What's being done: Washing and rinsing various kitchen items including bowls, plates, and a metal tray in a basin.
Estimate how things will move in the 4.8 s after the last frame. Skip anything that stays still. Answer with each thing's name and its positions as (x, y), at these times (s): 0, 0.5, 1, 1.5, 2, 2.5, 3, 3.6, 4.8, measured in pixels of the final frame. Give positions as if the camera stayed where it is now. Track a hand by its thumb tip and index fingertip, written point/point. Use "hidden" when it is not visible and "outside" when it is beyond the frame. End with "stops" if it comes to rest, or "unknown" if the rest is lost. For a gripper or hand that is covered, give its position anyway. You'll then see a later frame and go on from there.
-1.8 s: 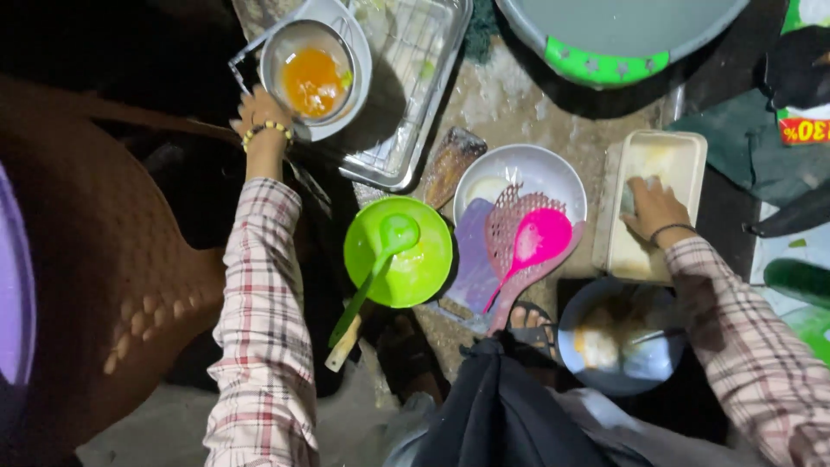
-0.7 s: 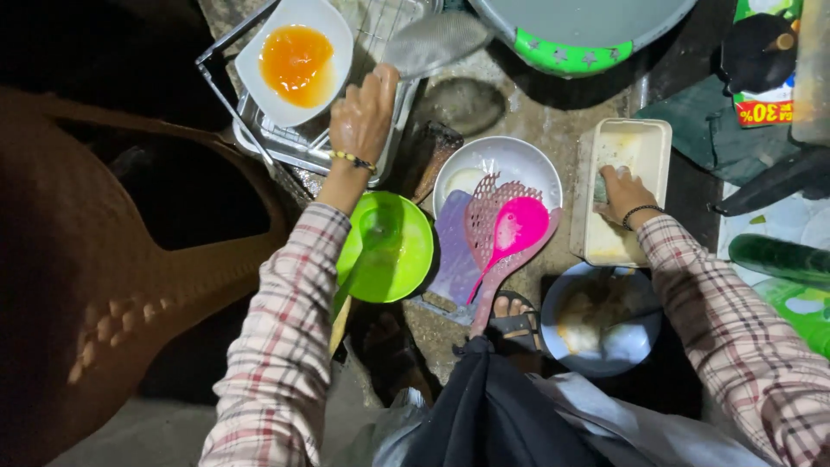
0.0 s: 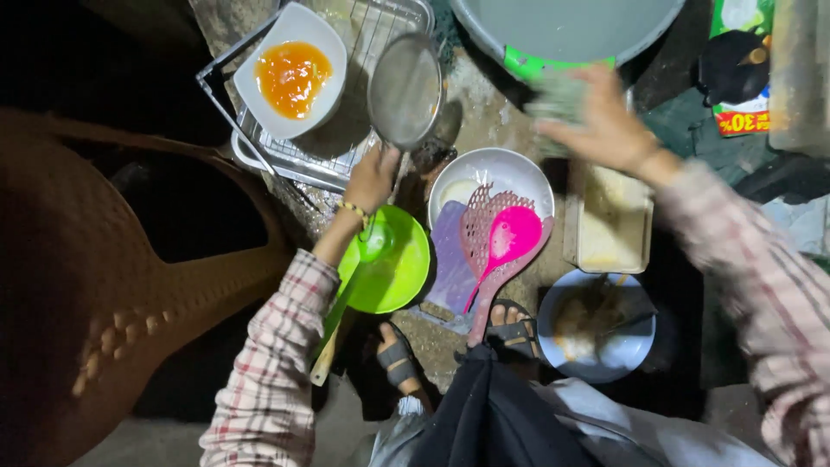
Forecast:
metal mesh strainer: (405, 91) (397, 138) (427, 166) (407, 125) (390, 108) (395, 108) (373, 101) (383, 125) (317, 170)
green scouring sponge: (558, 101) (407, 135) (427, 120) (397, 102) (396, 79) (400, 132) (428, 151) (385, 94) (445, 256)
left hand: (397, 147)/(387, 141) (391, 193)/(394, 207) (396, 212)/(404, 215) (399, 187)/(401, 201) (382, 177)/(389, 195) (394, 178)/(389, 170) (344, 138)/(344, 123) (373, 158)/(373, 140) (334, 230)/(327, 216)
right hand: (538, 125)/(571, 75) (421, 140)/(400, 136) (441, 111)/(411, 128) (390, 109)/(421, 89) (402, 95)/(381, 96) (373, 162)/(390, 116) (414, 174)/(425, 138) (367, 98)/(366, 78) (423, 224)/(417, 225)

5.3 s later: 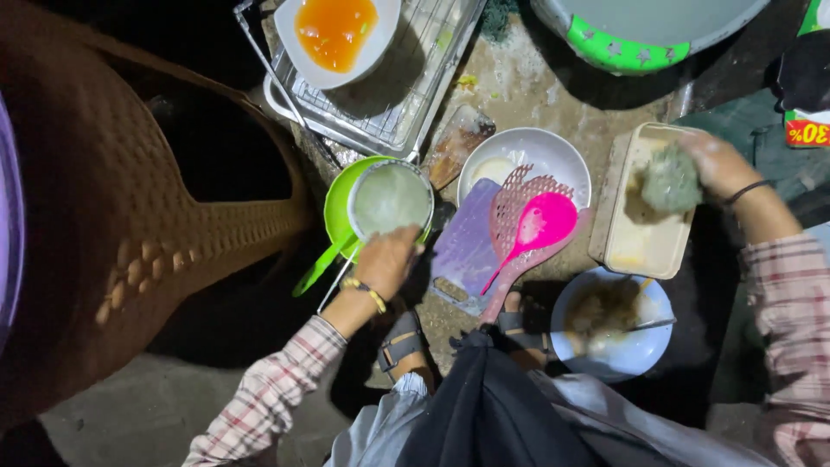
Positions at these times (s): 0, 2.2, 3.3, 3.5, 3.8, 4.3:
metal mesh strainer: (390, 204) (344, 200) stops
green scouring sponge: (670, 182) (657, 176) (456, 138) (476, 98) (449, 121) (464, 103)
white square bowl: (337, 31) hidden (472, 76) (457, 90) (451, 92) (436, 79)
left hand: (396, 239)/(413, 230) outside (416, 105)/(405, 86) (403, 111)/(392, 90) (395, 104)/(384, 97) (394, 80)/(385, 80)
right hand: (680, 148)/(673, 148) (648, 198)/(666, 158) (457, 141)/(444, 133) (480, 115)/(476, 105) (469, 143)/(452, 136) (477, 112)/(463, 116)

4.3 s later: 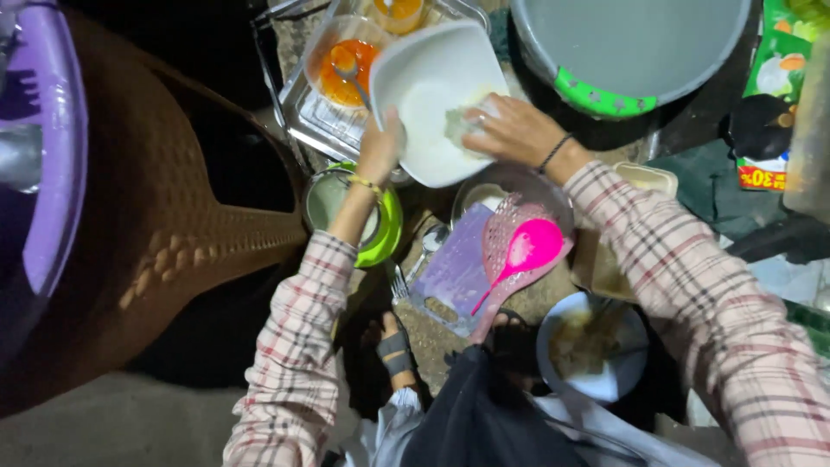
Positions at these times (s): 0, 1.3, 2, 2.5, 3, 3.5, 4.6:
green scouring sponge: (462, 125) (405, 128) (415, 130) (406, 136) (426, 157) (532, 23) (420, 124)
white square bowl: (438, 101) (412, 96) (419, 86) (423, 108) (416, 115) (469, 128) (406, 68)
left hand: (399, 101)/(389, 101) (377, 116)/(359, 106) (386, 120)/(359, 102) (377, 132)/(358, 109) (367, 121)/(374, 126) (405, 135)/(413, 115) (354, 85)/(345, 61)
right hand: (473, 133)/(460, 136) (420, 161)/(408, 143) (438, 170)/(411, 133) (427, 163)/(390, 145) (448, 181)/(403, 162) (502, 42)/outside (405, 156)/(410, 151)

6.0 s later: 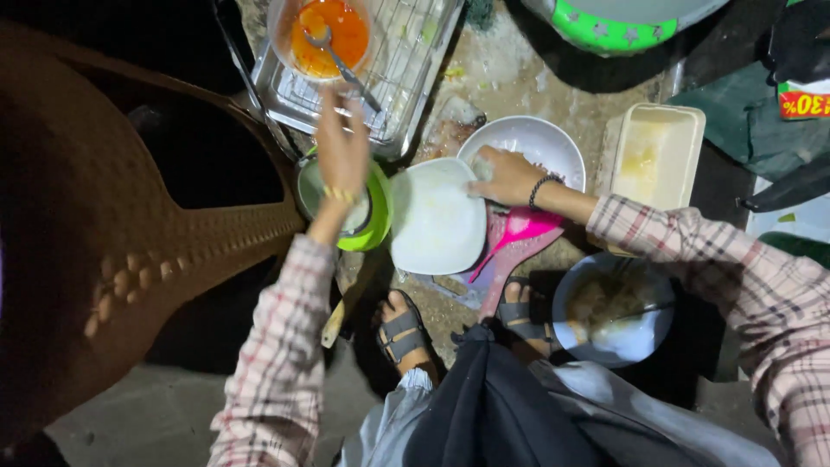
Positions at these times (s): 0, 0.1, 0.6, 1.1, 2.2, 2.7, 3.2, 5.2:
green scouring sponge: (482, 169) (483, 169) (634, 169) (639, 167) (630, 163) (625, 160) hidden hidden
metal spoon: (337, 61) (337, 61) outside (335, 20) outside outside outside hidden
clear round plastic container: (324, 34) (324, 34) (324, 34) (324, 34) (324, 34) (324, 34) (324, 34) outside
left hand: (351, 103)/(355, 91) (329, 72)/(323, 60) (337, 54)/(330, 52) (313, 55)/(308, 59) (307, 46)/(293, 52) (291, 61)/(274, 42) (300, 62)/(277, 61) outside
right hand: (466, 189)/(475, 157) (471, 184)/(482, 162) (650, 158)/(641, 154) (624, 189)/(625, 160) unknown

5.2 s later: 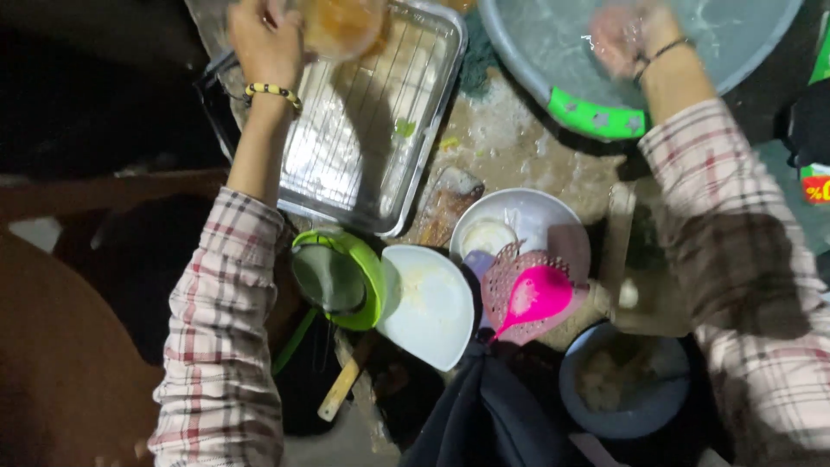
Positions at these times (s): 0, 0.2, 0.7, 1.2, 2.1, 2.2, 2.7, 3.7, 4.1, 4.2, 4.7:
green scouring sponge: hidden hidden hidden hidden (630, 224) (641, 213) (644, 195) (374, 162) (423, 142) (415, 161) (398, 172)
metal spoon: hidden (349, 35) (335, 52) (340, 77) (345, 105) (356, 101) (365, 92) (401, 154) (400, 143) (390, 147) (403, 150)
clear round plastic container: (337, 21) (377, 42) (363, 63) (350, 9) (363, 113) stops
left hand: (282, 19)/(282, 22) (347, 62)/(337, 62) (332, 87)/(326, 91) (304, 41)/outside (327, 138)/(311, 139) (327, 109)/(322, 104) (363, 107)/(366, 106) (399, 164)/(405, 151) (392, 160)/(403, 182) (389, 162)/(399, 173) (404, 174)/(406, 173)
right hand: outside outside (611, 8)/(593, 11) outside (619, 229)/(628, 198) (617, 227)/(617, 199) (625, 188)/(642, 162) (386, 122)/(385, 106) (449, 64)/(456, 66) (444, 90)/(449, 79) (406, 137)/(403, 124)

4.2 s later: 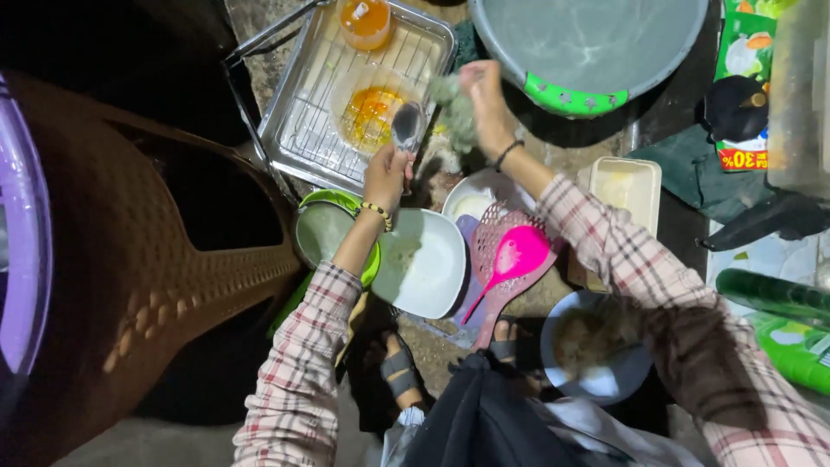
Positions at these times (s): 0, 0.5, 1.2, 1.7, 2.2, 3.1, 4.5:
green scouring sponge: (453, 106) (423, 129) (416, 147) (420, 161) (424, 177) (434, 122) (600, 184)
metal spoon: (405, 136) (414, 143) (398, 96) (368, 125) (358, 129) (409, 166) (399, 251)
clear round plastic container: (372, 110) (372, 110) (372, 110) (372, 110) (372, 110) (372, 110) (367, 86)
left hand: (402, 150)/(411, 161) (414, 164)/(415, 165) (404, 132)/(405, 117) (359, 101)/(383, 97) (336, 93)/(358, 83) (408, 186)/(416, 190) (333, 105)/(340, 85)
right hand: (461, 78)/(462, 74) (421, 126)/(419, 113) (395, 128)/(398, 116) (410, 177)/(408, 152) (422, 172)/(420, 156) (432, 130)/(423, 114) (593, 211)/(592, 173)

